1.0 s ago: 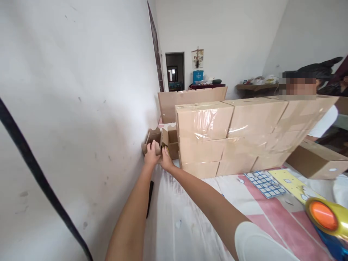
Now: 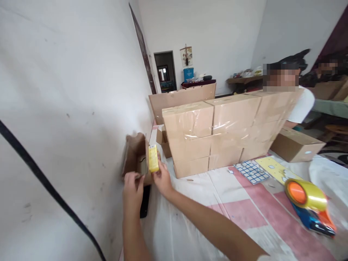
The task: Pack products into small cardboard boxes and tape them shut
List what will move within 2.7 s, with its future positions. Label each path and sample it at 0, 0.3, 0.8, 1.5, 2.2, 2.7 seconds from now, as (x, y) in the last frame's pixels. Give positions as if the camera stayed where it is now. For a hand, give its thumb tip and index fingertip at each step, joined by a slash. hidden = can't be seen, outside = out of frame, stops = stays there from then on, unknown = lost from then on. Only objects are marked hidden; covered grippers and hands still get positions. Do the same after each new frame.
long narrow cardboard box: (137, 159) (157, 219) (247, 224) (228, 215) stops
yellow snack carton: (153, 159) (176, 201) (242, 254) (232, 231) (223, 212) (220, 210)
left hand: (142, 178)/(140, 178) (166, 258)/outside (195, 233)/(192, 229) (196, 234)/(195, 228) stops
right hand: (154, 174)/(155, 159) (184, 241)/(182, 212) outside unknown

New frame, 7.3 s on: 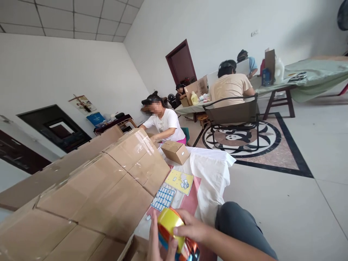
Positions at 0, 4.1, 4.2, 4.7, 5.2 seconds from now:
long narrow cardboard box: (136, 250) (136, 250) (136, 250) (136, 250) outside
tape dispenser with yellow roll: (175, 233) (188, 210) stops
left hand: (169, 232)/(153, 214) outside outside outside outside
right hand: (172, 231)/(165, 221) (177, 199)/(184, 197) (179, 199)/(185, 193) outside outside

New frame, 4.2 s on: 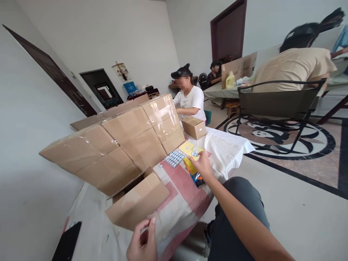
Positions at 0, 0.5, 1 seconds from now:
strip of clear tape: hidden (149, 205) (149, 196)
left hand: (153, 218)/(149, 222) (145, 210)/(145, 210) (123, 198)/(121, 189)
right hand: (189, 158)/(195, 156) (151, 204)/(152, 206) (152, 187)/(154, 190)

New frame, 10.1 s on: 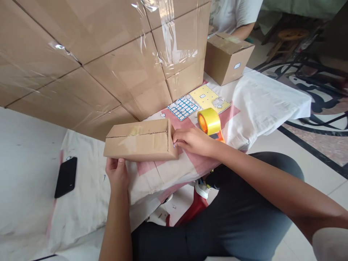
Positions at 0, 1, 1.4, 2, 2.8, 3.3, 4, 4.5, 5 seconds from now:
long narrow cardboard box: (141, 141) (141, 139) (139, 140) (134, 144) (178, 95) (211, 59) stops
cardboard box with wide flaps: hidden hidden hidden hidden hidden outside (21, 109) outside (62, 215)
blue snack packet: hidden hidden hidden hidden hidden (30, 117) (56, 111) (101, 164) (92, 162)
left hand: (124, 157)/(117, 147) (122, 156)/(116, 147) (120, 156)/(114, 146) (114, 163)/(110, 155) (180, 170)/(182, 157) (57, 156)/(60, 156) (47, 119)/(47, 119) (7, 222)/outside (71, 218)/(75, 212)
right hand: (177, 143)/(176, 146) (174, 152)/(169, 135) (170, 166)/(166, 141) (167, 170)/(167, 124) unknown

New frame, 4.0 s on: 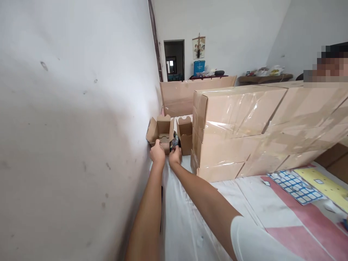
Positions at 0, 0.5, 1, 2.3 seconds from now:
cardboard box with wide flaps: (161, 134) (181, 231) outside outside
blue snack packet: (175, 142) (292, 253) outside hidden
left hand: (163, 144)/(160, 144) outside/(149, 255) outside unknown
right hand: (174, 150)/(172, 148) outside outside outside/(336, 220)

